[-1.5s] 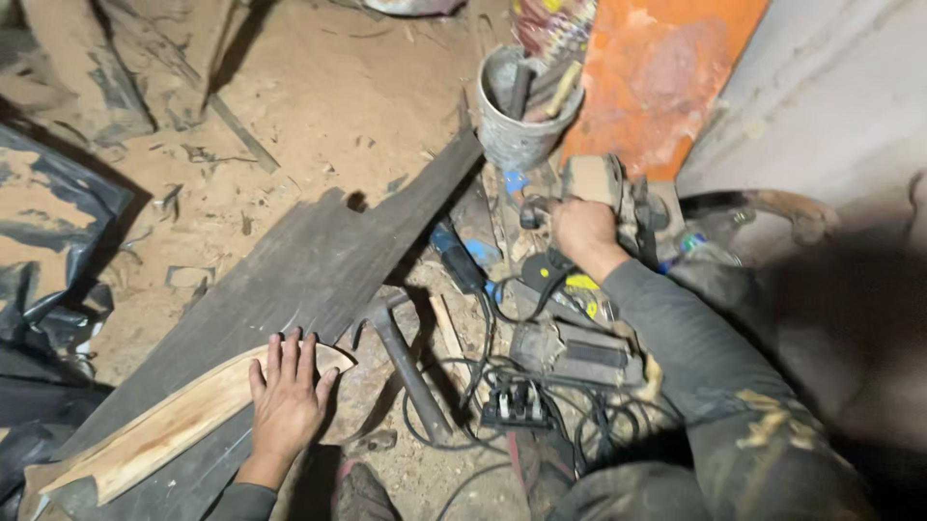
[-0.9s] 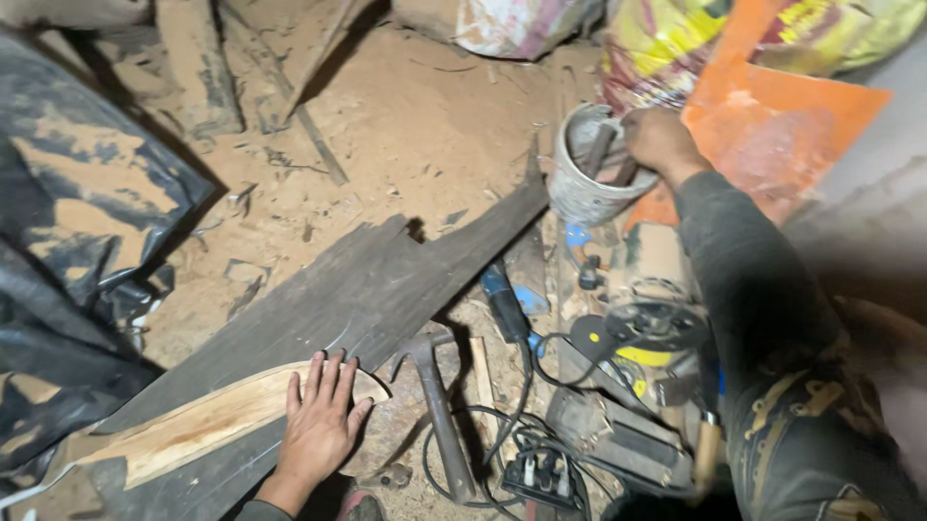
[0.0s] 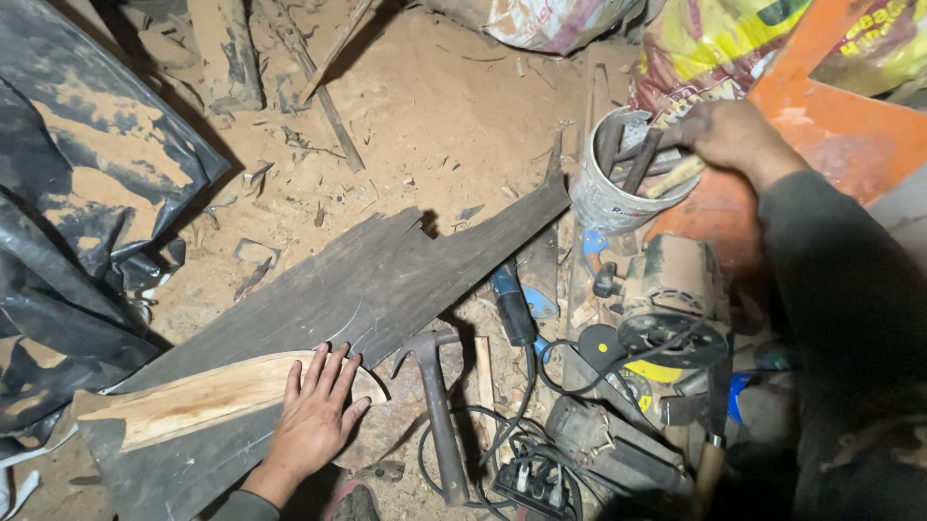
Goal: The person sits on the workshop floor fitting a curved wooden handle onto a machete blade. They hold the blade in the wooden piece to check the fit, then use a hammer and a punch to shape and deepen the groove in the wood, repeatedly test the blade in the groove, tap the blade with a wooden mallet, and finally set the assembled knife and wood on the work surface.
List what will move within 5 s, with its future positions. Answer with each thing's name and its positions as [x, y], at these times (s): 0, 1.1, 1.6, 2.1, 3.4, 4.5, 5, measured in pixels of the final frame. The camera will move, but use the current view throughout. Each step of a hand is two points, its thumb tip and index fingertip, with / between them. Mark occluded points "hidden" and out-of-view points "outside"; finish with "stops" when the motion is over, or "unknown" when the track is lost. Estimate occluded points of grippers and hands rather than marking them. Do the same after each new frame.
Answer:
curved pale wooden piece: [227, 389] [210, 414] [252, 507] outside outside outside outside
wooden-handled chisel: [669, 181] [442, 310] [484, 359] [437, 368] [328, 369] [296, 365] [284, 362]
left hand: [368, 400]/[355, 354] [365, 444]/[379, 385] [413, 446]/[367, 390] [401, 443]/[360, 380] [343, 386]/[338, 394] [310, 373]/[312, 384] [283, 374]/[282, 366]
right hand: [678, 127]/[686, 120] [410, 303]/[435, 302] [463, 371]/[487, 365] [401, 389]/[425, 373] [388, 424]/[404, 398] [381, 416]/[406, 402] [381, 415]/[405, 401]

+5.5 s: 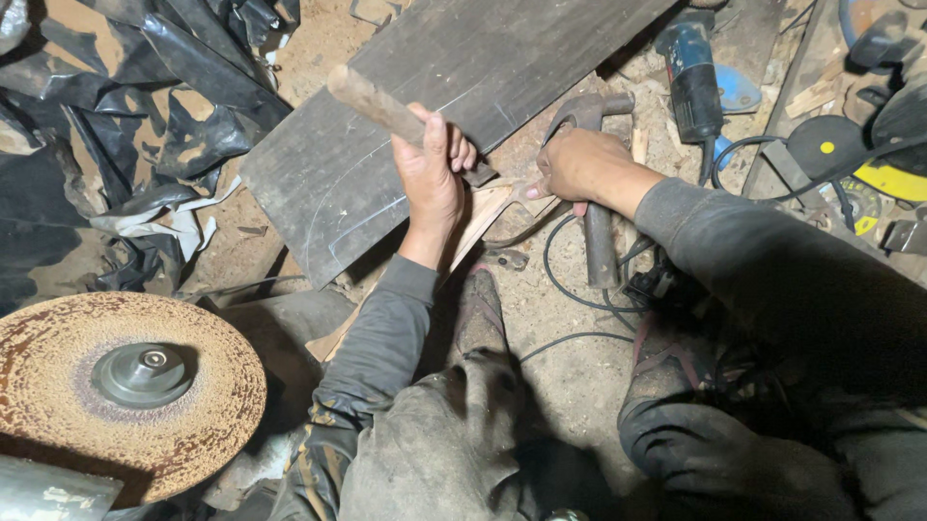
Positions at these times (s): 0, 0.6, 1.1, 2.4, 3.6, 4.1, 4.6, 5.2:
curved pale wooden piece: [385, 275] [394, 264] [404, 264] stops
wooden-handled chisel: [414, 129] [448, 131] [446, 128] [482, 132] [466, 126] [470, 119] [480, 114] [427, 112]
metal claw hammer: [597, 208] [597, 208] [597, 208] [507, 117] [488, 99] [529, 90] [635, 237] [630, 230]
left hand: [435, 119]/[428, 122] [479, 123]/[467, 133] [479, 118]/[467, 127] [509, 132]/[513, 116] [490, 116]/[478, 86] [502, 109]/[498, 104] [507, 104]/[498, 89] [448, 92]/[440, 105]
right hand: [526, 195]/[550, 188] [525, 195]/[556, 190] [539, 150]/[574, 157] [443, 100]/[480, 57] [443, 100]/[473, 57] [477, 83]/[510, 46] [582, 235]/[603, 215] [581, 230]/[593, 209]

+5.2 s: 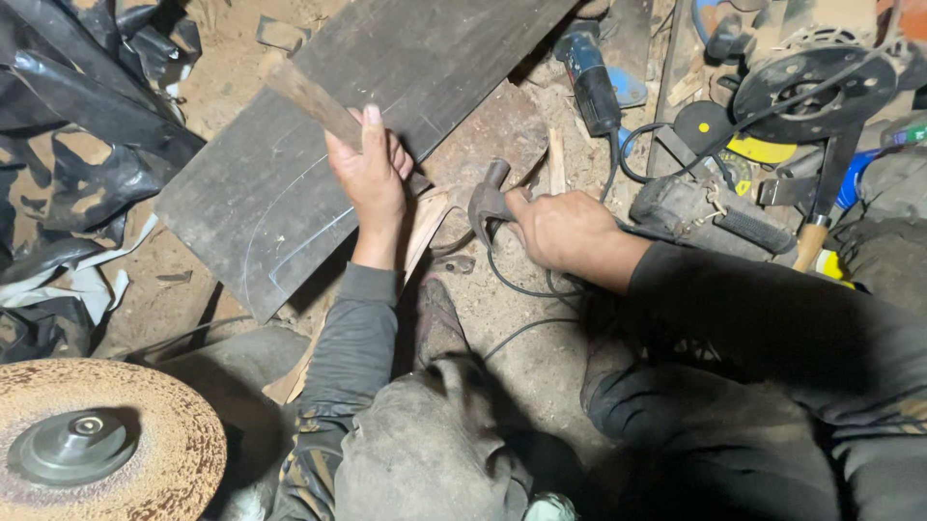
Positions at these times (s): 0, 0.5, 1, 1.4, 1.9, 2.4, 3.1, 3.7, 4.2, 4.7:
wooden-handled chisel: [352, 130] [397, 150] [398, 156] [393, 156] [407, 149] [433, 142] [419, 131] [397, 125] [375, 137] [410, 159]
metal claw hammer: [559, 220] [559, 221] [558, 220] [556, 219] [515, 57] [487, 96] [514, 113] [556, 220] stops
left hand: [371, 109]/[365, 123] [426, 137]/[417, 145] [425, 143]/[417, 155] [420, 142]/[415, 155] [436, 135]/[427, 123] [461, 132]/[445, 99] [443, 134]/[418, 104] [424, 112]/[409, 97] [404, 127]/[396, 137] [434, 145]/[422, 144]
right hand: [517, 227]/[523, 206] [524, 224]/[521, 206] [527, 222]/[524, 209] [516, 225]/[521, 203] [454, 55]/outside [415, 94]/[451, 52] [442, 117]/[477, 78] [509, 226]/[528, 205] [510, 229]/[519, 204] [509, 225]/[513, 199]

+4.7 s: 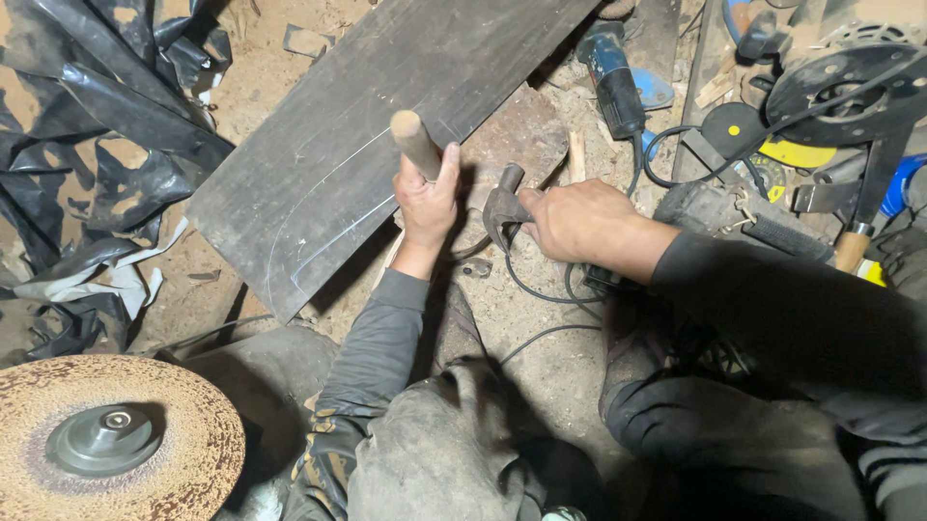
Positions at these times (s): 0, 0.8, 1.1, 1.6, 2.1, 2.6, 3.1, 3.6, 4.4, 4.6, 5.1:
wooden-handled chisel: [429, 162] [429, 147] [431, 153] [426, 147] [427, 131] [420, 114] [365, 114] [401, 122] [420, 126] [441, 132] [427, 135]
metal claw hammer: [571, 221] [592, 116] [520, 137] [506, 130] [534, 127] [568, 229] stops
left hand: [453, 148]/[441, 147] [457, 133]/[443, 127] [455, 143]/[416, 115] [461, 137]/[442, 108] [445, 124]/[432, 98] [447, 109]/[436, 97] [383, 99]/[380, 111] [425, 110]/[423, 124] [428, 127]/[439, 133] [454, 130]/[462, 137] [442, 133]/[449, 136]
right hand: [527, 229]/[532, 202] [538, 122]/[568, 94] [444, 131]/[481, 96] [431, 130]/[471, 92] [475, 119]/[512, 98] [526, 238]/[544, 220] stops

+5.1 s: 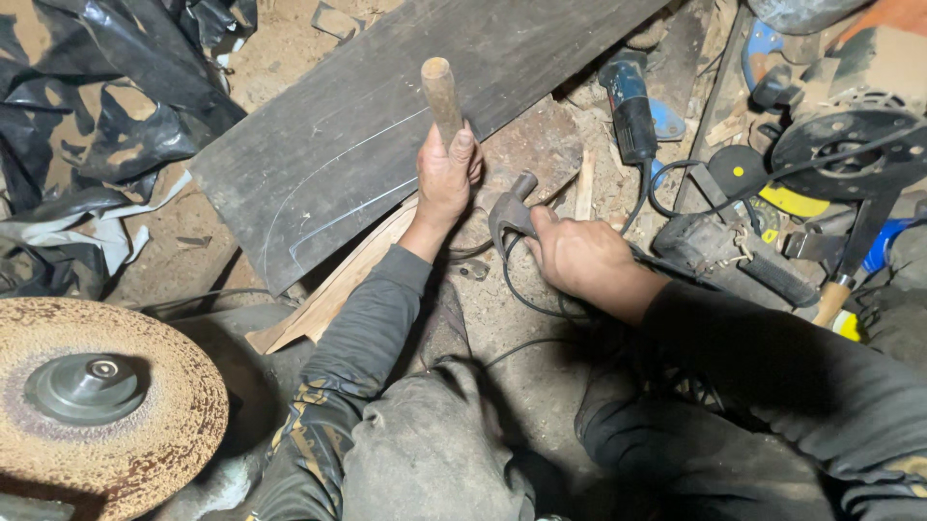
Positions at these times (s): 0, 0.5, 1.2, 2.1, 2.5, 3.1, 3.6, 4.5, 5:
metal claw hammer: [571, 242] [570, 246] [568, 245] [569, 246] [569, 245] [571, 240] [627, 99] [583, 233] [577, 236]
left hand: [467, 130]/[471, 135] [461, 133]/[465, 139] [453, 136]/[459, 142] [461, 139]/[463, 145] [463, 140]/[465, 144] [477, 141]/[476, 145] [483, 129]/[484, 130] [446, 137]/[459, 153] [436, 115]/[460, 139]
right hand: [529, 244]/[549, 229] [526, 242]/[547, 230] [530, 241]/[546, 227] [527, 243]/[545, 230] [527, 243]/[545, 228] [526, 238]/[539, 210] [544, 63]/[572, 29] [532, 227]/[552, 209] [535, 236]/[553, 219]

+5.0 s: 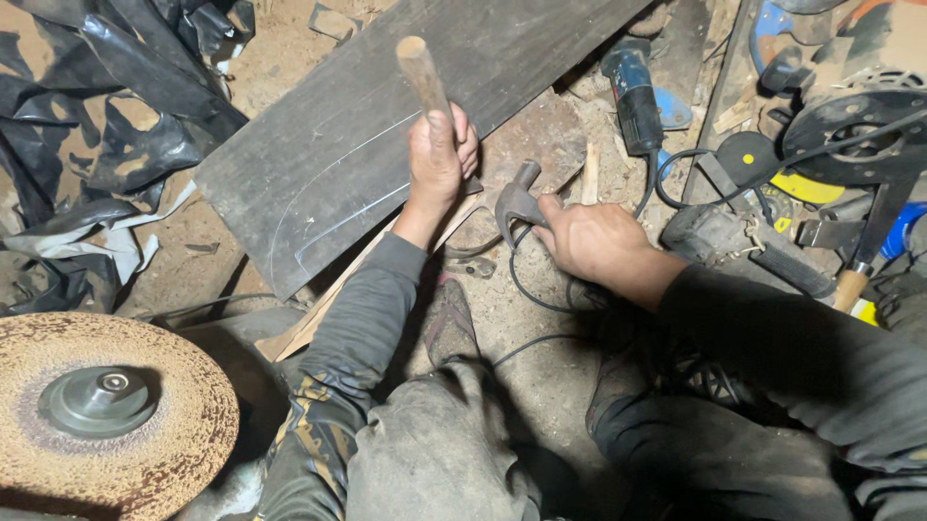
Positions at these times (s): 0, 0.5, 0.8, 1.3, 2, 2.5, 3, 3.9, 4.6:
curved pale wooden piece: [362, 265] [362, 265] [362, 265] [362, 265] [362, 265] [362, 265] [362, 265] [419, 302] [463, 110]
wooden-handled chisel: [439, 116] [453, 127] [456, 124] [459, 117] [469, 111] [513, 94] [387, 112] [403, 238] [392, 234]
metal claw hammer: [582, 232] [581, 232] [582, 232] [597, 112] [571, 104] [613, 126] [590, 218] [581, 230] [747, 90]
left hand: [434, 114]/[460, 137] [458, 133]/[473, 151] [465, 132]/[473, 155] [467, 118]/[476, 141] [483, 119]/[484, 138] [529, 94]/[526, 92] [377, 106]/[401, 108] [428, 234]/[401, 228] [397, 200]/[393, 203]
right hand: [539, 233]/[557, 215] [538, 234]/[557, 218] [539, 232]/[552, 210] [536, 72]/[562, 28] [490, 51]/[516, 8] [560, 53]/[595, 53] [546, 207]/[571, 193] [537, 233]/[550, 205] [708, 25]/[752, 18]

